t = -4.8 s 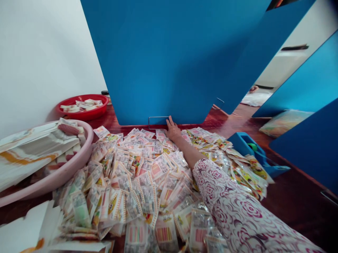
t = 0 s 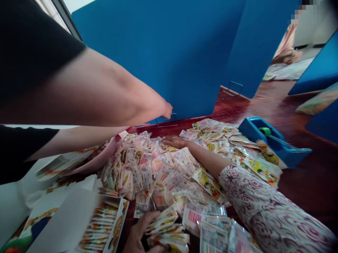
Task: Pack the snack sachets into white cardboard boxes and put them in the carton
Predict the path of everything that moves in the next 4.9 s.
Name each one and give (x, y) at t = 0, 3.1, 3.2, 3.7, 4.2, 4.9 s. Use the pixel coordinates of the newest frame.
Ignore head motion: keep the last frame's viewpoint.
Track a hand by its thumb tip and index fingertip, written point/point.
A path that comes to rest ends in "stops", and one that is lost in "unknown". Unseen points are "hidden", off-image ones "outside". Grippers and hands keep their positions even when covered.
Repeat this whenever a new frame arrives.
right hand: (162, 142)/(161, 143) (162, 141)/(163, 143) (162, 141)/(162, 143) (162, 140)/(162, 143) (164, 136)/(164, 139) (164, 171)/(159, 160)

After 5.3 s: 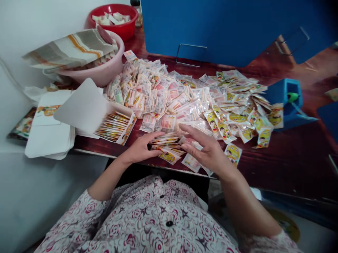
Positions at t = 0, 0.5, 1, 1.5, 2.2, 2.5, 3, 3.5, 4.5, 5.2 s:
left hand: (162, 152)/(165, 134) (163, 159)/(166, 137) (162, 161)/(164, 138) stops
right hand: (181, 145)/(178, 125) (176, 159)/(178, 139) (177, 165)/(179, 159) (177, 167)/(180, 163) (177, 167)/(175, 167) (177, 167)/(175, 167) (177, 166)/(184, 153) (174, 163)/(176, 152) (173, 161)/(176, 145) (172, 160)/(171, 154)

